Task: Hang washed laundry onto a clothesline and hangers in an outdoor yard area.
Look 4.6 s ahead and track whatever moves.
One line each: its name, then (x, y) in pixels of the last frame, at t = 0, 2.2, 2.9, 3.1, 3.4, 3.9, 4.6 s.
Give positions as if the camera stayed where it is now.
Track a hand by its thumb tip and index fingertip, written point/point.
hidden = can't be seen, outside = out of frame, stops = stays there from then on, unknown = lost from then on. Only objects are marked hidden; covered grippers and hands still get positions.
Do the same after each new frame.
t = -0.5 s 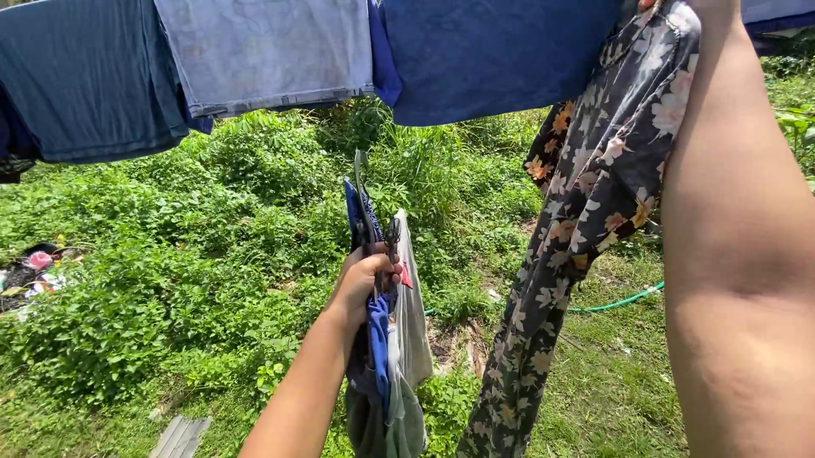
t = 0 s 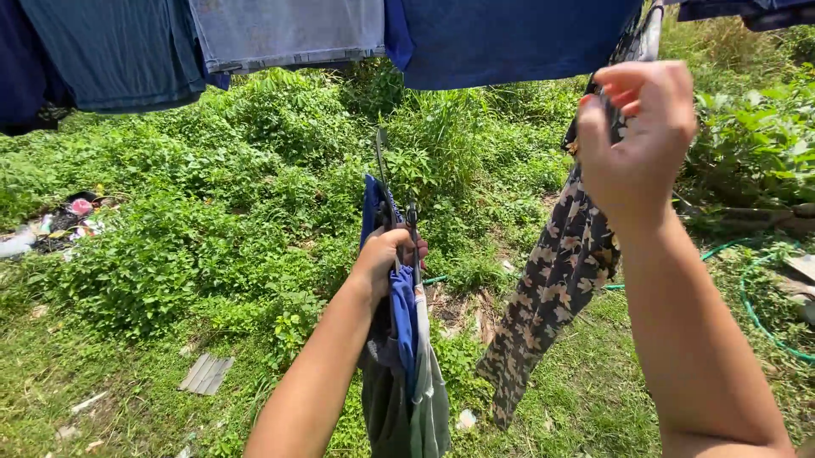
light gray shirt on hanger: (429, 375) (453, 185) (373, 183) stops
blue shorts on hanger: (401, 305) (242, 319) (287, 314) (288, 311) (241, 281) (157, 256) (128, 288)
dark gray shorts on hanger: (383, 382) (202, 367) (254, 356) (263, 362) (253, 361) (123, 336) (50, 343)
left hand: (409, 241)/(416, 234) (244, 219)/(245, 225) (252, 181)/(271, 205) (235, 186)/(268, 207) (236, 208)/(249, 218) (123, 201)/(132, 201) (57, 225)/(72, 222)
right hand: (598, 114)/(603, 95) outside (235, 213)/(263, 213) (230, 249)/(243, 242) (239, 232)/(239, 231) (163, 196)/(160, 181) (152, 241)/(160, 221)

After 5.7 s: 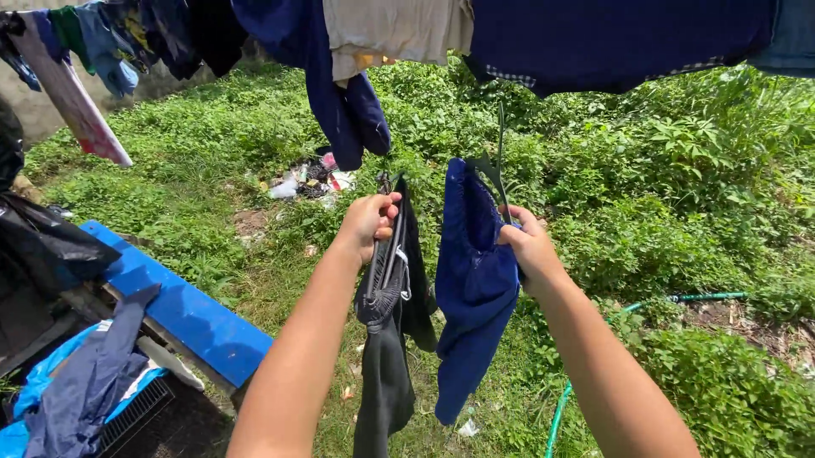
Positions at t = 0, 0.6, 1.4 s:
blue shorts on hanger: (474, 286) (454, 165) (446, 126)
dark gray shorts on hanger: (391, 331) (334, 290) (282, 207)
left hand: (389, 199)/(398, 197) (319, 163)/(328, 162) (252, 72)/(263, 80)
right hand: (500, 235)/(497, 210) (471, 18)/(466, 28) (465, 39)/(502, 21)

